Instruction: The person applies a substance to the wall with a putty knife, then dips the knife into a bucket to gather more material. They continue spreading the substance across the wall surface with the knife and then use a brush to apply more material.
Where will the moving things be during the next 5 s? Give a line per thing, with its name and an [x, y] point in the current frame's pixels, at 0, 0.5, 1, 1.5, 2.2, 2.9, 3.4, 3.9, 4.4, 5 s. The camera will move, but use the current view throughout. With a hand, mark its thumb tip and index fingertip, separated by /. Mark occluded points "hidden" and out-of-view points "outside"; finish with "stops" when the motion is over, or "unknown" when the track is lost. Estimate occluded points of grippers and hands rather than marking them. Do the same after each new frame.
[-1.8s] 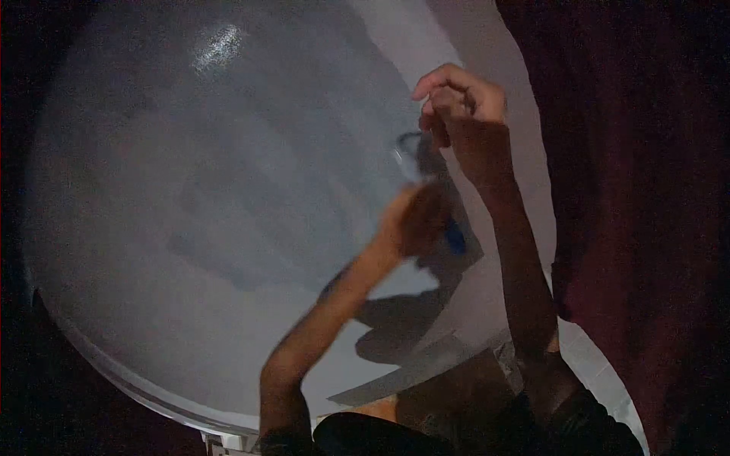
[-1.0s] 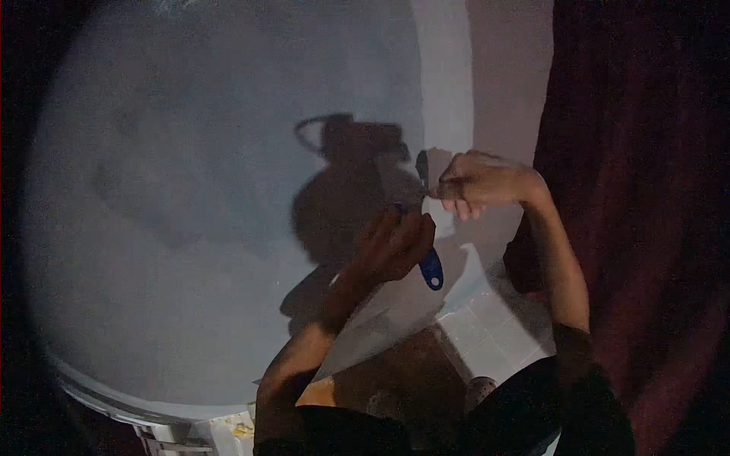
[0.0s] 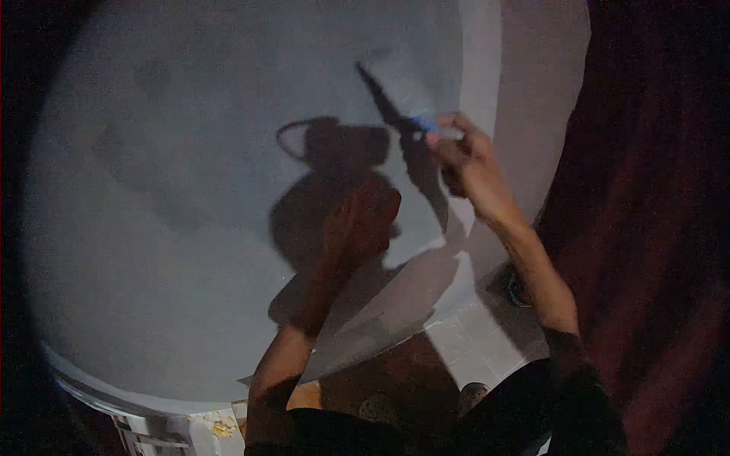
paintbrush with blue handle: [415, 114] [433, 115] [427, 245] [435, 131] [436, 205] [454, 229] [480, 89] [435, 245] [464, 145] [443, 219]
left hand: [379, 213]/[393, 194] [400, 218]/[405, 207] [404, 216]/[406, 207] [424, 243]/[432, 243] [451, 252]/[451, 244] [431, 246]/[427, 245] [440, 248]/[435, 246] [404, 335]/[408, 328] [429, 336]/[428, 332] [425, 332]/[427, 327]
right hand: [434, 137]/[438, 131] [449, 135]/[450, 123] [446, 249]/[450, 241] [459, 157]/[460, 146] [460, 206]/[466, 198] [475, 220]/[476, 212] [504, 109]/[502, 102] [451, 240]/[454, 234] [490, 158]/[490, 147] [460, 231]/[465, 227]

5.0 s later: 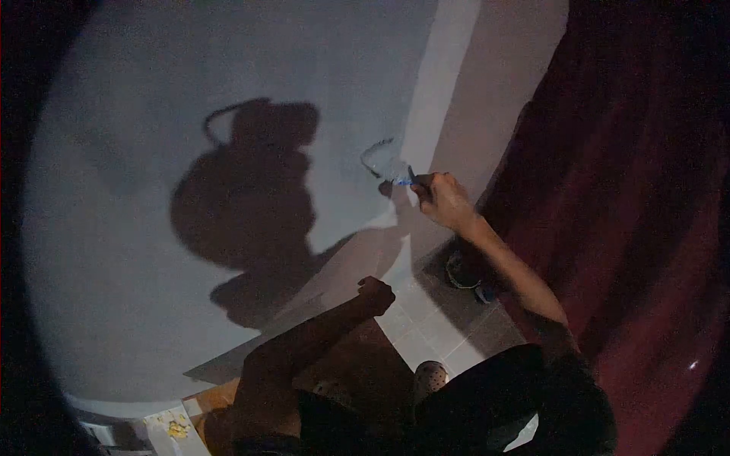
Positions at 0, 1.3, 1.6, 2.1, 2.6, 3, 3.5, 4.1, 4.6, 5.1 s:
paintbrush with blue handle: [400, 177] [420, 194] [405, 227] [455, 124] [375, 252] [428, 109] [364, 250] [437, 112] [386, 254] [429, 139]
left hand: [375, 308]/[377, 302] [374, 316]/[374, 312] [390, 319]/[387, 315] [381, 323]/[379, 320] [378, 319]/[376, 317] [382, 317]/[381, 313] [371, 316]/[370, 313] [383, 320]/[383, 314] stops
right hand: [420, 191]/[424, 187] [428, 205]/[431, 213] [411, 229]/[426, 229] [470, 150]/[470, 159] [393, 258]/[400, 254] [439, 133]/[446, 140] [388, 260]/[390, 251] [441, 141]/[444, 134] [399, 262]/[403, 256] [448, 154]/[450, 156]

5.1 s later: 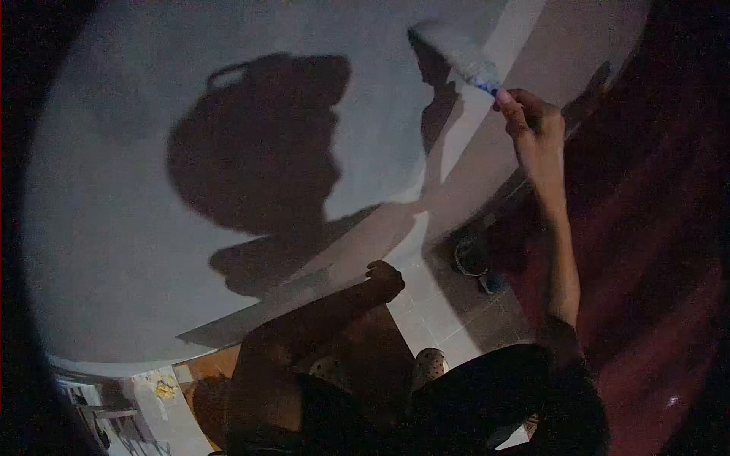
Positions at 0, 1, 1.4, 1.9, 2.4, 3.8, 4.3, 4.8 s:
paintbrush with blue handle: [479, 76] [482, 116] [450, 160] [478, 140] [449, 186] hidden outside outside
left hand: [380, 293]/[381, 287] [380, 287]/[380, 281] [376, 295]/[375, 290] [380, 287]/[378, 284] [376, 293]/[376, 286] [198, 418]/[179, 410] outside [244, 454]/outside
right hand: [503, 96]/[501, 103] [506, 127]/[504, 142] [458, 175]/[462, 174] [497, 153]/[498, 163] [458, 204]/[459, 203] [195, 422]/[185, 403] [254, 414]/[252, 407] [270, 436]/[263, 432]

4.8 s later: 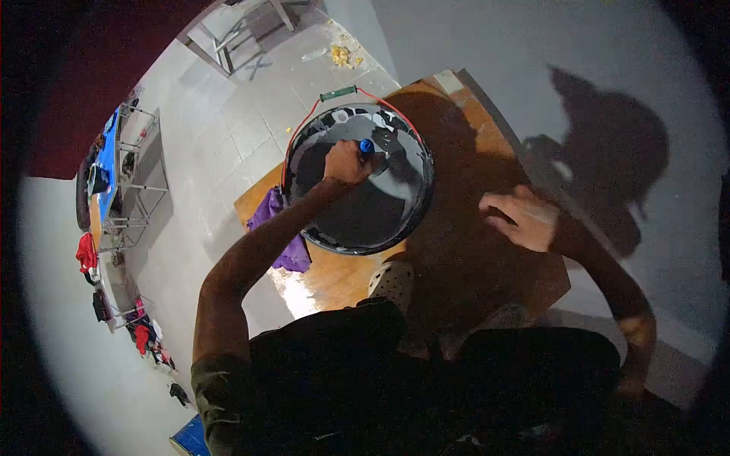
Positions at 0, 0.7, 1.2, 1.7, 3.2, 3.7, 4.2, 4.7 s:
paintbrush with blue handle: [371, 161] [369, 166] [373, 158] [359, 152] [373, 174] [374, 158] [352, 150] [345, 156]
left hand: [379, 159]/[357, 155] [376, 169]/[359, 165] [380, 161]/[366, 163] [362, 161]/[362, 153] [365, 175]/[361, 166] [374, 163]/[365, 154] [349, 147]/[351, 142] [346, 162]/[344, 156]
right hand: [491, 221]/[486, 208] [506, 259]/[498, 247] [519, 260]/[512, 248] [515, 256]/[508, 243] [518, 250]/[511, 237] [518, 251]/[511, 238] [522, 251]/[514, 237] [506, 252]/[497, 237]

